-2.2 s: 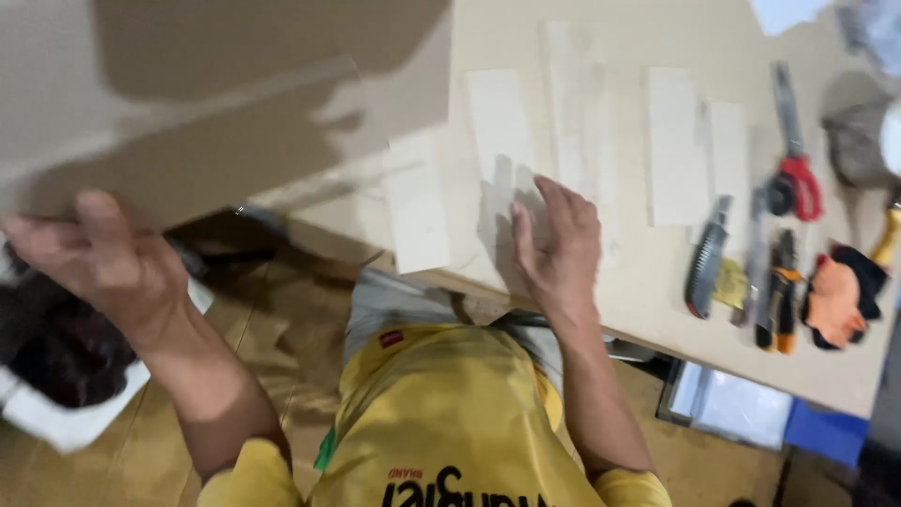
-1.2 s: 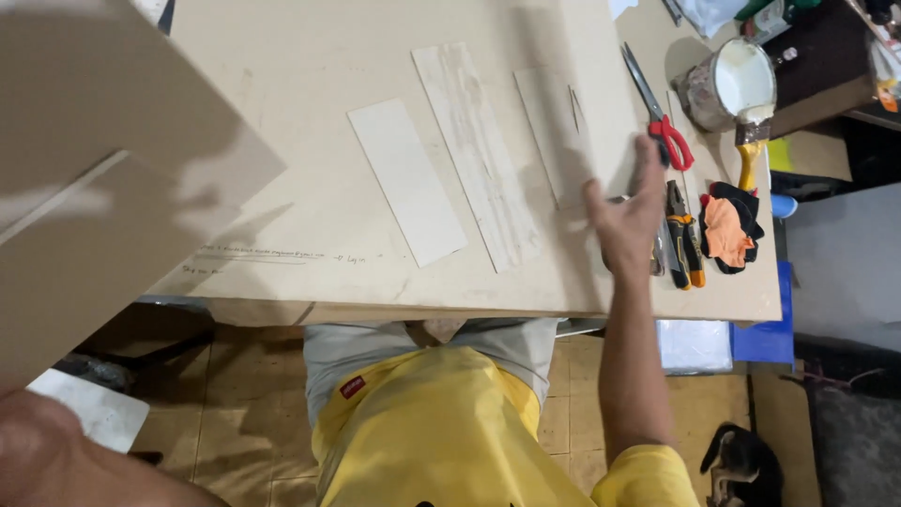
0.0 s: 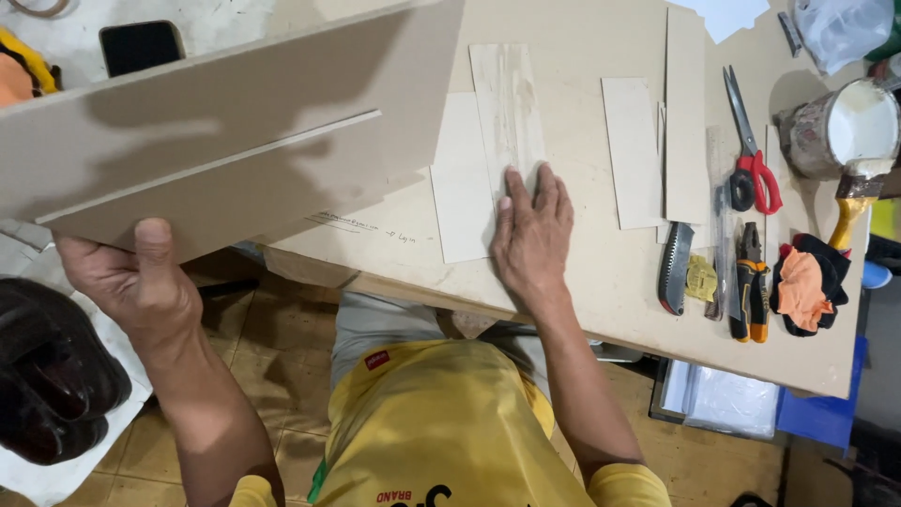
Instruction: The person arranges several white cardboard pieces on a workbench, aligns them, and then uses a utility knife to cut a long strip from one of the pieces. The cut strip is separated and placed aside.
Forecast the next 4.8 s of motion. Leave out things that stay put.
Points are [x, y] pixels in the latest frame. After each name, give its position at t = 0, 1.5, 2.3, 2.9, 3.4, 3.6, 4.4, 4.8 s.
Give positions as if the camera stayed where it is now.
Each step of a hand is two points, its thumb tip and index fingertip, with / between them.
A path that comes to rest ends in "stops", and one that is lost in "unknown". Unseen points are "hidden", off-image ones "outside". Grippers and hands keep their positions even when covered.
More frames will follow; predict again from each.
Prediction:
large cardboard sheet: [232, 120] [331, 133] [266, 133] [239, 88] [326, 64] [298, 99] [292, 117] [261, 48]
smaller rectangular cardboard panel: [225, 183] [311, 194] [252, 182] [241, 179] [346, 138] [338, 149] [345, 157] [306, 92]
long glue-stained cardboard strip: [511, 152] [534, 160] stops
left hand: [153, 223]/[82, 171] [241, 198]/[196, 158] [184, 215]/[125, 184] [144, 216]/[106, 202] [204, 225]/[160, 176] [234, 215]/[218, 195] [256, 216]/[217, 190] [233, 200]/[214, 173]
right hand: [503, 198]/[510, 166] [518, 254]/[562, 217] [375, 145]/[374, 110] [399, 135]/[415, 94] [396, 169]/[449, 180] [394, 166]/[391, 160] [364, 185]/[406, 220] [346, 182]/[357, 189]

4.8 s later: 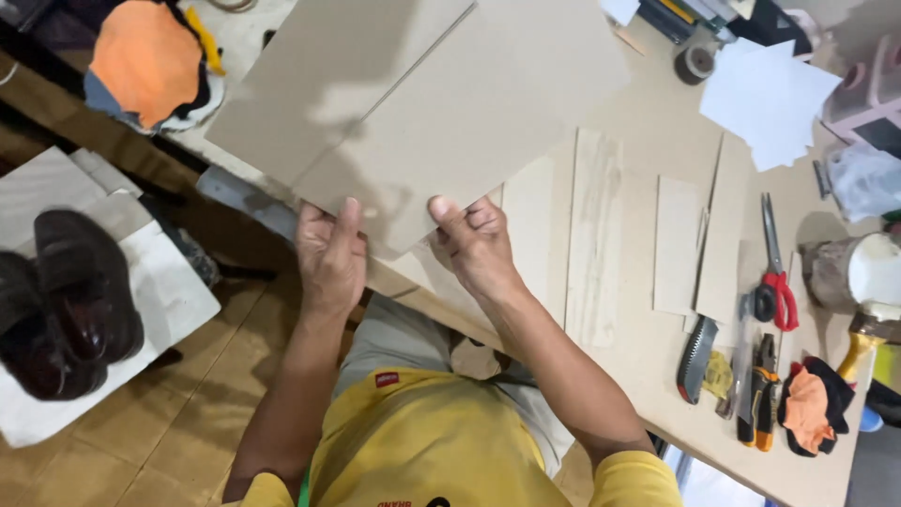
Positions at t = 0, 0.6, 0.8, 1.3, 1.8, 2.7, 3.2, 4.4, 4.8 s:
large cardboard sheet: [415, 85] [572, 38] [565, 19] [560, 27] [570, 9] outside outside outside [612, 2]
smaller rectangular cardboard panel: [436, 127] [523, 76] [521, 51] [525, 52] [534, 48] [581, 36] [560, 35] [580, 18] [540, 74]
left hand: [350, 197]/[339, 171] [448, 64]/[435, 30] [464, 35]/[418, 2] [462, 50]/[434, 11] [462, 40]/outside [478, 91]/[448, 71] [463, 77]/[442, 67] [506, 85]/[492, 55] [499, 54]/[492, 39]
right hand: [441, 207]/[448, 215] [598, 96]/[620, 87] [589, 70]/[615, 59] [574, 90]/[592, 71] [586, 88]/[617, 40] [574, 93]/[612, 128] [547, 74]/[600, 99] [589, 68]/[601, 91] [640, 93]/[640, 83]

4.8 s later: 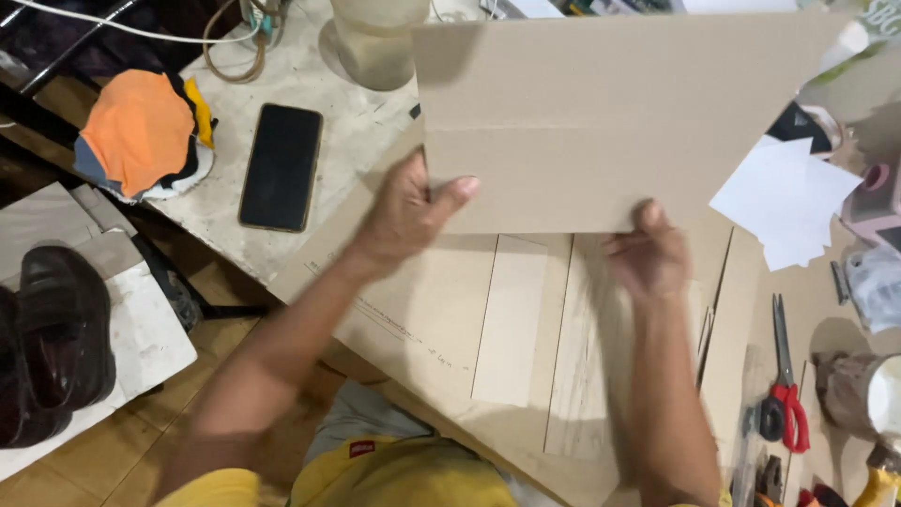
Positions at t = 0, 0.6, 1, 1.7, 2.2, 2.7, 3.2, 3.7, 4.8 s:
large cardboard sheet: [605, 120] [564, 125] [565, 123] [577, 230] [551, 293] [544, 331] [552, 342] [553, 350] [531, 375]
smaller rectangular cardboard panel: [528, 180] [521, 152] [523, 148] [544, 276] [527, 322] [514, 347] [513, 351] stops
left hand: [478, 172]/[474, 154] [462, 138]/[460, 93] [464, 136]/[452, 93] [472, 280]/[443, 204] [458, 314]/[428, 244] [451, 339]/[422, 265] [459, 344]/[431, 268] [455, 334]/[428, 259] [517, 306]/[528, 276]
right hand: [636, 200]/[636, 188] [599, 165]/[634, 147] [587, 171]/[615, 160] [630, 302]/[691, 311] [621, 345]/[683, 362] [611, 375]/[666, 386] [613, 399]/[651, 372] [610, 415]/[649, 372] outside

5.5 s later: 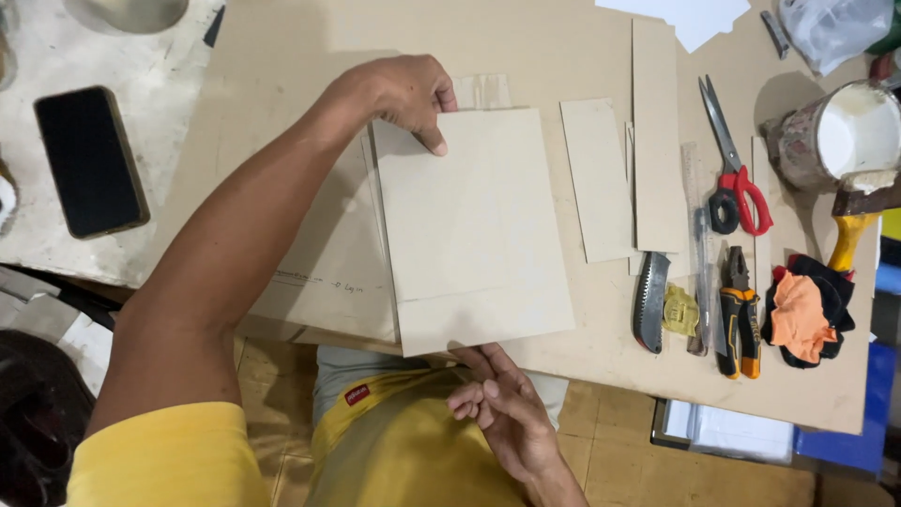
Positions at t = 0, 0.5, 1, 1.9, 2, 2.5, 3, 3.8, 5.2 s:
large cardboard sheet: [473, 228] [467, 225] [472, 216] [463, 203] [464, 203] [463, 196] stops
smaller rectangular cardboard panel: [443, 207] [441, 203] [439, 199] [435, 183] [436, 183] [444, 182] [408, 183] [417, 182] [417, 173]
right hand: [485, 389]/[466, 349] [481, 419]/[477, 359] [440, 283]/[444, 257] [427, 247]/[434, 211] [424, 233]/[434, 192] [411, 242]/[425, 200] [413, 238]/[433, 197] [400, 233]/[423, 193] [411, 237]/[425, 193]

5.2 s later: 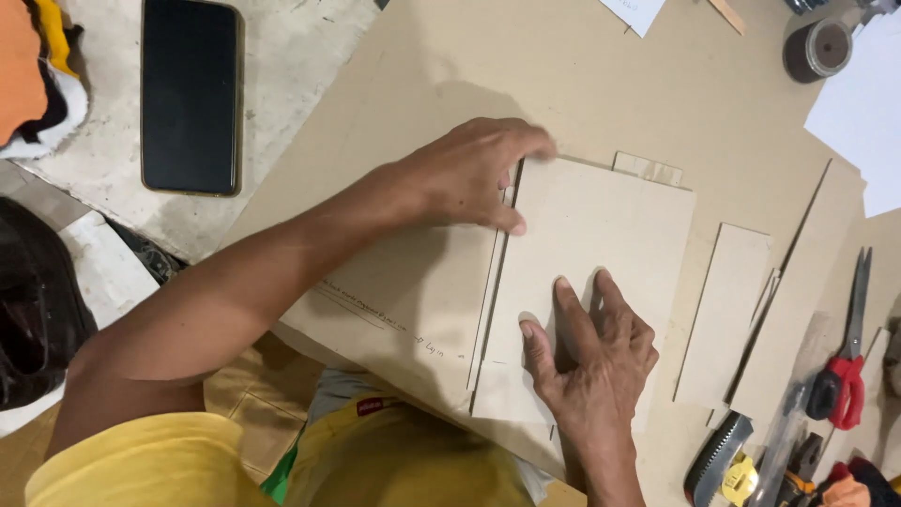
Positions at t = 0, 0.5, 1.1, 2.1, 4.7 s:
left hand: [526, 232]/[552, 149] [518, 236]/[536, 173] [527, 199]/[518, 132] [533, 164]/[540, 160] [504, 290]/[543, 173]
right hand: [523, 330]/[556, 287] [523, 331]/[554, 288] [525, 333]/[554, 290] [525, 332]/[555, 290] [492, 348]/[558, 282]

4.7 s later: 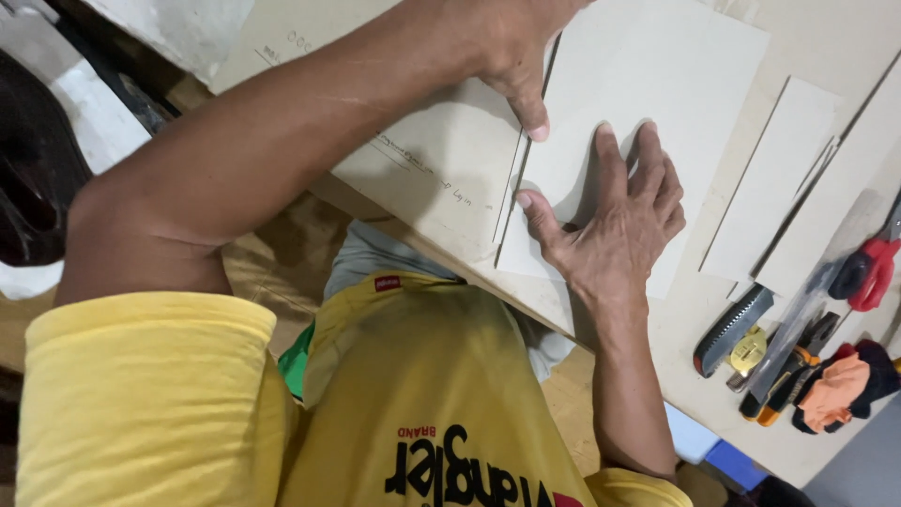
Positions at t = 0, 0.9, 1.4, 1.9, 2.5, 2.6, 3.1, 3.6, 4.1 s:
smaller rectangular cardboard panel: [608, 110] [636, 112] [636, 112] [636, 112] [609, 127] [605, 125] [598, 123] [673, 122] [866, 228]
left hand: [538, 145]/[597, 2] [541, 135]/[601, 6] [534, 133]/outside [536, 147]/[574, 4] [518, 136]/[526, 53] [519, 133]/[528, 55] [522, 141]/outside [566, 119]/outside [561, 133]/outside
right hand: [525, 198]/[602, 129] [623, 365]/[598, 336] unknown

